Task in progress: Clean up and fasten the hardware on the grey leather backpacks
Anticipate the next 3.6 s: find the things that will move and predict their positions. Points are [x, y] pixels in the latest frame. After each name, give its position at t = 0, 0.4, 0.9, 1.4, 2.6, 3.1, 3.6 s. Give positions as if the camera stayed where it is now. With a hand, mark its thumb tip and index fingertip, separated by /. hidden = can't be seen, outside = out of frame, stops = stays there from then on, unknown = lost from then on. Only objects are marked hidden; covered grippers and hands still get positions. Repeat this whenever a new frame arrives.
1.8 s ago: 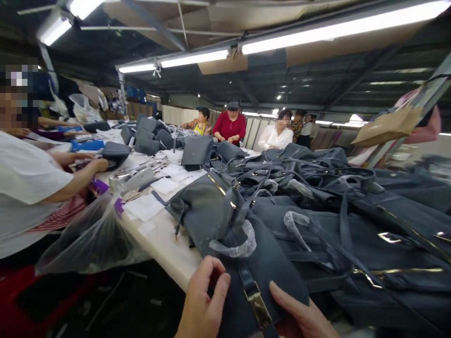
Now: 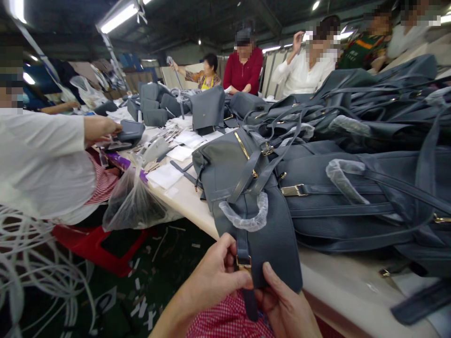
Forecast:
left hand: [250, 282]/[238, 262] [257, 270]/[240, 259] [255, 267]/[241, 258] [252, 279]/[241, 260] [252, 279]/[247, 255] [253, 276]/[249, 255] [257, 274]/[253, 253]
right hand: [262, 261]/[253, 249] [261, 264]/[257, 249] [261, 265]/[259, 250] [261, 267]/[260, 251] [260, 267]/[256, 258] stops

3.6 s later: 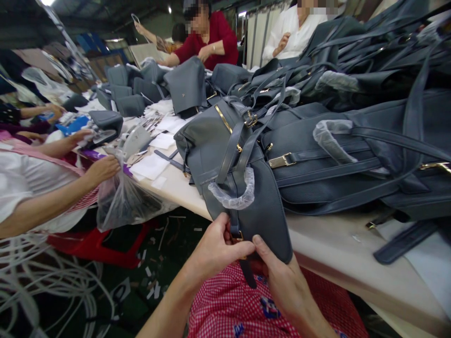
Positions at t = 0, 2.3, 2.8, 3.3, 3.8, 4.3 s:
left hand: [248, 247]/[243, 229] [250, 246]/[240, 230] [243, 246]/[238, 231] [238, 246]/[235, 233] [233, 243]/[240, 245] [234, 238]/[242, 246]

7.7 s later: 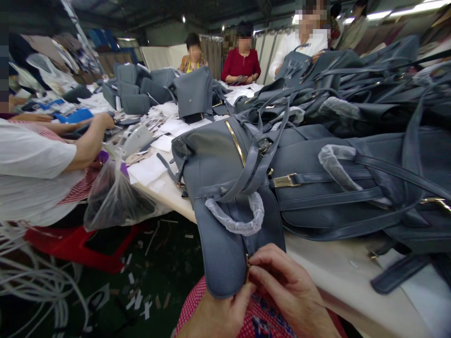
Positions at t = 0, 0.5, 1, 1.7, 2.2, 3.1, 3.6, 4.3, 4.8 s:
left hand: [250, 292]/[260, 287] [248, 290]/[256, 296] [247, 290]/[257, 286] [250, 288]/[262, 316] [245, 286]/[248, 312] [245, 285]/[247, 311] [245, 287]/[251, 304] [253, 286]/[253, 320] [243, 281]/[263, 318]
right hand: [253, 269]/[251, 273] [250, 268]/[254, 279] [253, 266]/[255, 280] [259, 269]/[258, 283] [254, 271]/[248, 283] [255, 275]/[247, 283] [253, 266]/[250, 280] [259, 275]/[250, 278] unknown

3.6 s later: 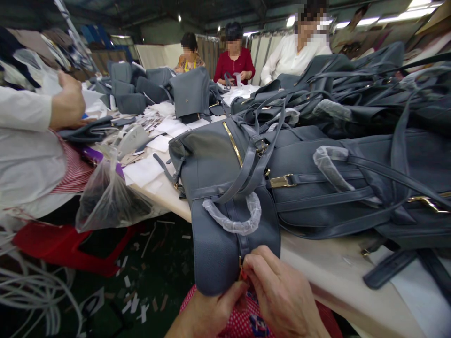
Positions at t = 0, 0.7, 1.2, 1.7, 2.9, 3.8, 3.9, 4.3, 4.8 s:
left hand: [243, 287]/[249, 304] [251, 286]/[251, 319] [241, 281]/[261, 317] [245, 314]/[216, 295] [246, 279]/[234, 259] [252, 280]/[238, 258] [252, 282]/[239, 257] [248, 281]/[234, 257] [246, 276]/[235, 257]
right hand: [250, 266]/[248, 280] [256, 275]/[248, 278] unknown

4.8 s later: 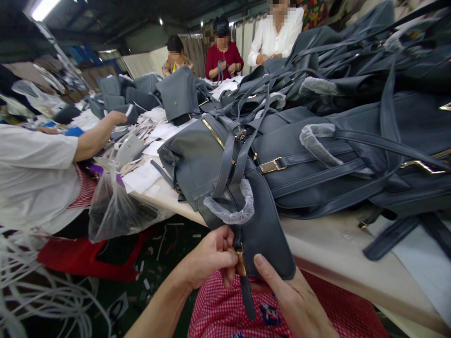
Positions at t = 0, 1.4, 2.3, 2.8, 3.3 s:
left hand: [242, 263]/[232, 247] [242, 265]/[243, 247] [251, 266]/[245, 244] [249, 264]/[238, 246] [249, 261]/[237, 248]
right hand: [256, 250]/[246, 249] [247, 256]/[239, 274] [254, 255]/[247, 261] [260, 250]/[251, 248] [262, 251]/[250, 240]

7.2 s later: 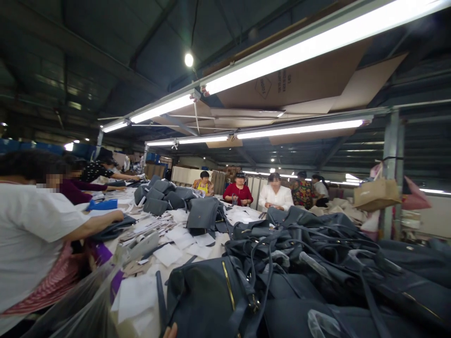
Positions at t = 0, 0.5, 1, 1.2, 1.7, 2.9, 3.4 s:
grey leather backpack with gold buckle: hidden hidden [234, 323] [240, 317] [238, 334] outside outside

